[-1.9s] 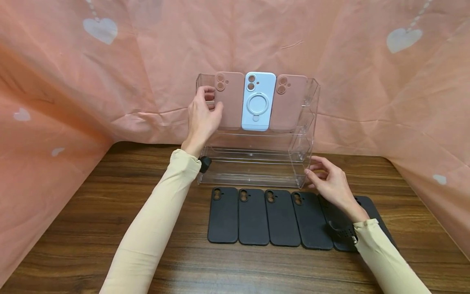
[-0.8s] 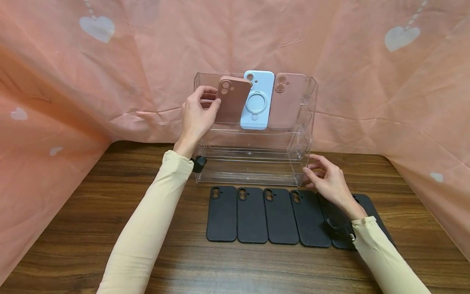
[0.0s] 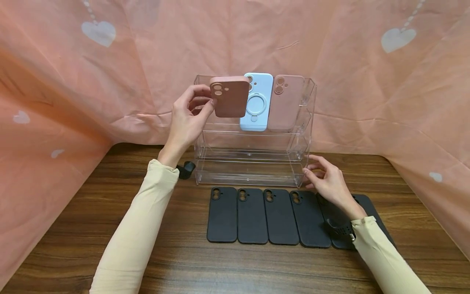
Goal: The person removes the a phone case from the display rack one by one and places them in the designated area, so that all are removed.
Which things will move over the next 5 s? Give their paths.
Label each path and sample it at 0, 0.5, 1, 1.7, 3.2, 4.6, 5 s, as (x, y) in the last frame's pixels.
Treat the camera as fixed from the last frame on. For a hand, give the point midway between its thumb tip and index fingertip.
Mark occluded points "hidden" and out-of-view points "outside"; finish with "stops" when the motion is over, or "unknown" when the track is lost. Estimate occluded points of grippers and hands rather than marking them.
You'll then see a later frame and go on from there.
pink phone case: (230, 97) (237, 121) (242, 154) (224, 175) (191, 205) (193, 211) (193, 211)
left hand: (218, 97) (225, 114) (231, 139) (216, 160) (185, 187) (192, 197) (192, 198)

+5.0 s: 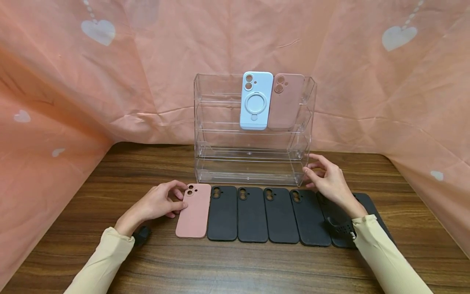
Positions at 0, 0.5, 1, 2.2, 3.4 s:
left hand: (192, 197) (191, 175) (204, 138) (242, 103) (247, 101)

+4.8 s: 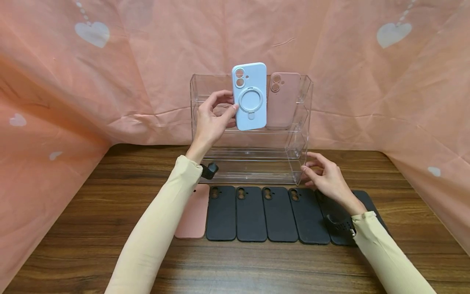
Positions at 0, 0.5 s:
light blue phone case with ring stand: (250, 96) (250, 109)

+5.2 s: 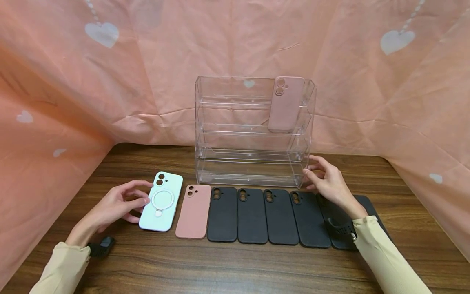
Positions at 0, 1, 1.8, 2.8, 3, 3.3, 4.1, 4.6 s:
light blue phone case with ring stand: (162, 201) (165, 207) (167, 209) stops
left hand: (155, 193) (161, 201) (163, 204) (169, 183) (175, 176) (185, 167) (225, 146) (252, 129)

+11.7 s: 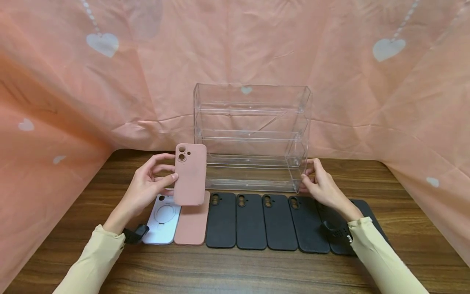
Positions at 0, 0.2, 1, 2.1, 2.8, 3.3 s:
pink phone case: (190, 174) (184, 177) (160, 186) (134, 206) (135, 212) (134, 212)
left hand: (181, 166) (175, 169) (153, 178) (129, 195) (134, 204) (139, 209)

